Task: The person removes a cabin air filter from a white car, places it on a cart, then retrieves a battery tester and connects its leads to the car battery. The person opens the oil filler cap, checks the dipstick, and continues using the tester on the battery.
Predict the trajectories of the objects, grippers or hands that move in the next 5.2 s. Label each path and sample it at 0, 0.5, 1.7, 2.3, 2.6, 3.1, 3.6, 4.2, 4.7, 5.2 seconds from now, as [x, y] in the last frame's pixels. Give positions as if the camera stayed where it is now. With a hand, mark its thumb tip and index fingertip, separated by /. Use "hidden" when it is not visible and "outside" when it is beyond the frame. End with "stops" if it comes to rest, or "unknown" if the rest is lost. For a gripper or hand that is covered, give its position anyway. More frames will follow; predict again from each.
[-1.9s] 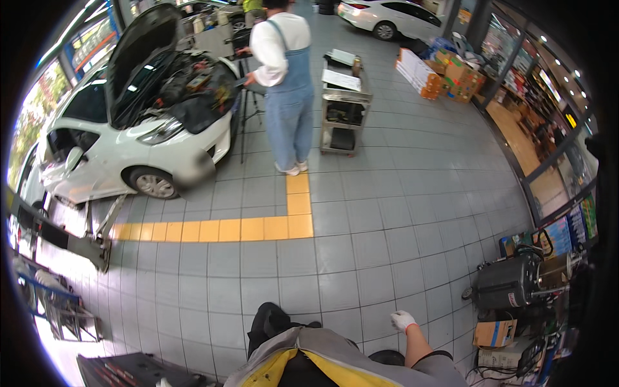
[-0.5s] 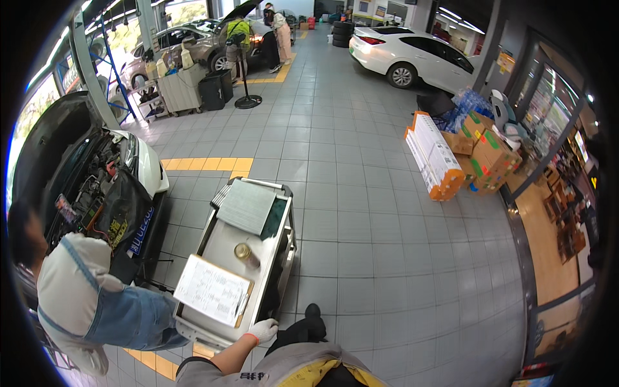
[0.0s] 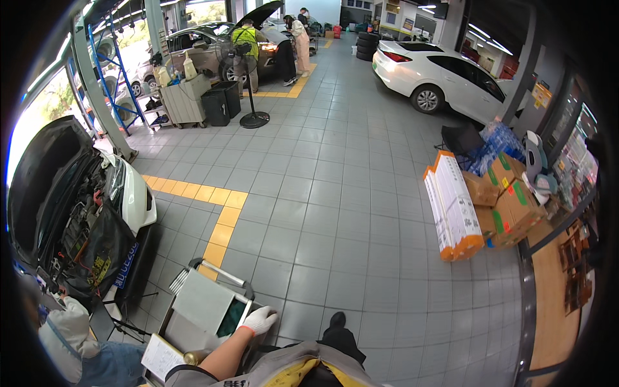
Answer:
orange and black battery tester: [70, 248] [70, 248] [70, 248] [70, 248] [70, 248] [77, 246] [54, 254] [41, 234] [63, 236] [96, 239]
red clamp lead: hidden hidden hidden hidden hidden hidden hidden [99, 163] [187, 112] [120, 134]
left hand: [276, 317]/[274, 313] [265, 270]/[263, 273] [211, 233]/[215, 240] [116, 226]/[113, 232] [96, 242]/[91, 243] [84, 252]/[81, 250] [50, 258]/[53, 263] [35, 229]/[38, 237] [58, 234]/[62, 243] [92, 239]/[95, 250]
right hand: [370, 356]/[368, 359] [369, 266]/[371, 275] [224, 149]/[230, 153] [144, 163]/[147, 166] [118, 178]/[122, 181] [90, 229]/[94, 231] [67, 201]/[66, 201] [109, 127]/[105, 127] [184, 111]/[187, 109] [117, 127]/[122, 131]

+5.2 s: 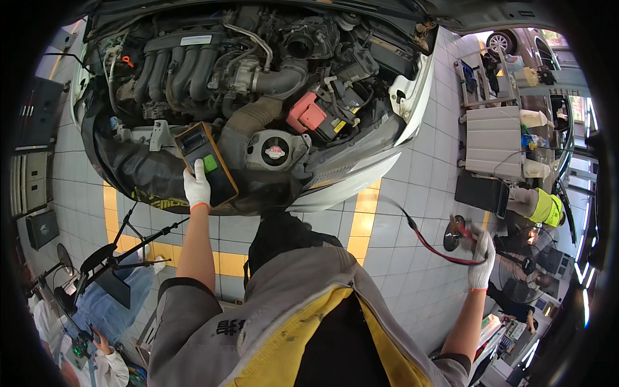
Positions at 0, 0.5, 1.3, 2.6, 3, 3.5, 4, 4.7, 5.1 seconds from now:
orange and black battery tester: [207, 164] [205, 163] [205, 163] [205, 163] [205, 163] [205, 163] [205, 163] [205, 163] [198, 174]
red clamp lead: [464, 232] [300, 154] [346, 133] [305, 162] [320, 138] [316, 129] [321, 132] stops
black clamp lead: [462, 240] [298, 174] [357, 127] [334, 129] [352, 108] [350, 109] [347, 169] [367, 101] [358, 90]
left hand: [199, 160]/[189, 166] [262, 141]/[285, 144] [346, 137]/[338, 120] [314, 164]/[308, 179] [325, 136]/[326, 153] [318, 136]/[324, 145] [348, 159]/[342, 165] [284, 147]/[283, 154] [192, 196]/[178, 202]
right hand: [483, 233]/[471, 231] [328, 192]/[319, 179] [348, 152]/[340, 150] [328, 121]/[322, 125] [347, 108]/[341, 111] [341, 116]/[333, 121] [347, 181]/[342, 175] [363, 100]/[358, 112] [357, 89]/[354, 97]

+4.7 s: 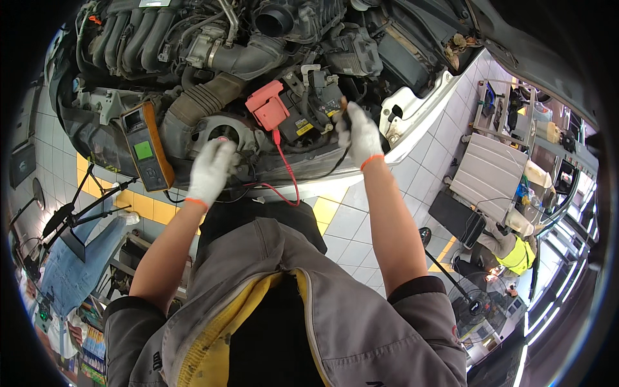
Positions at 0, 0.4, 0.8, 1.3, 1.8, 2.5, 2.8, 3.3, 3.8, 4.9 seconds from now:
orange and black battery tester: [146, 147] [147, 148] [146, 149] [156, 151] [178, 135] [178, 135] [178, 135] [187, 131] stops
black clamp lead: [345, 113] [341, 93] stops
left hand: [229, 145]/[230, 149] [138, 172]/[127, 173] [150, 167]/[146, 168] [159, 167]/[154, 164] [187, 157]/[167, 148] [192, 160]/[164, 149] [192, 160]/[163, 147] [200, 157]/[168, 140] [204, 158]/[172, 136] [205, 155]/[174, 135]
right hand: [345, 105]/[334, 117] [345, 87]/[338, 96] [348, 86]/[339, 96] [365, 114]/[365, 107] [363, 115]/[363, 108] [364, 115]/[363, 107] [364, 115]/[363, 108] [367, 136]/[368, 129] [340, 232]/[342, 227] [336, 224]/[337, 219]

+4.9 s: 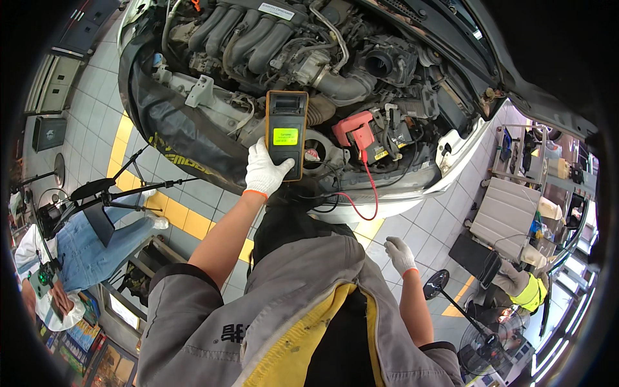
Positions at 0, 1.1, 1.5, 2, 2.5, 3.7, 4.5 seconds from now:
left hand: [290, 163]/[261, 138] [290, 162]/[262, 138] [291, 164]/[262, 139] [290, 163]/[261, 138] [290, 163]/[261, 139] [284, 165]/[262, 138] [277, 164]/[256, 137]

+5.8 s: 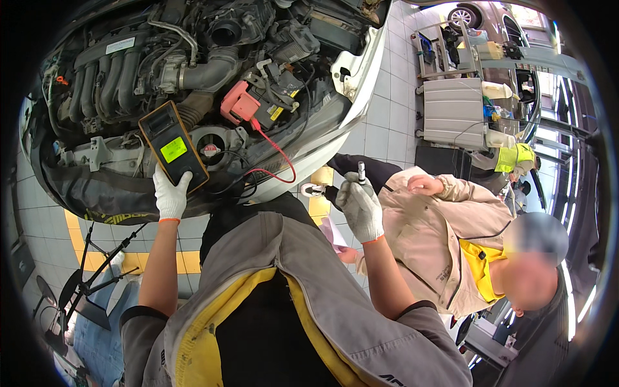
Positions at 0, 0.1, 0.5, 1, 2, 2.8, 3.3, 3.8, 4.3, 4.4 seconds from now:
black tire pressure sensor with metal stem: [362, 176] [357, 174] [357, 166] [350, 167] [339, 170] [338, 169] [338, 166] [337, 167] [294, 190] [290, 184]
right hand: [356, 185]/[349, 177] [352, 183]/[346, 174] [350, 180]/[349, 170] [340, 181]/[341, 175] [331, 183]/[332, 178] [330, 182]/[328, 176] [330, 179]/[328, 173] [327, 180]/[325, 174] [291, 193]/[281, 171] [288, 196]/[279, 164]

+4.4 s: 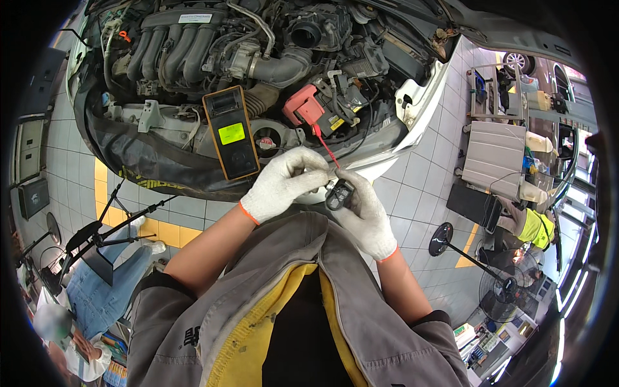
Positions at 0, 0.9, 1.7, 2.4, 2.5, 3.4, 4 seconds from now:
black tire pressure sensor with metal stem: [339, 194] [326, 196] [328, 197] [334, 191] [333, 189] hidden hidden
left hand: [324, 176]/[325, 169] [325, 167]/[329, 160] [323, 171]/[329, 160] [317, 188]/[329, 164] [328, 189]/[337, 178] [228, 154]/[228, 158] [228, 154]/[228, 157]
right hand: [339, 205]/[338, 173] [336, 214]/[332, 184] [342, 208]/[331, 184] [328, 214]/[342, 174] [327, 208]/[336, 178] [367, 216]/[368, 219] [360, 211]/[361, 220]

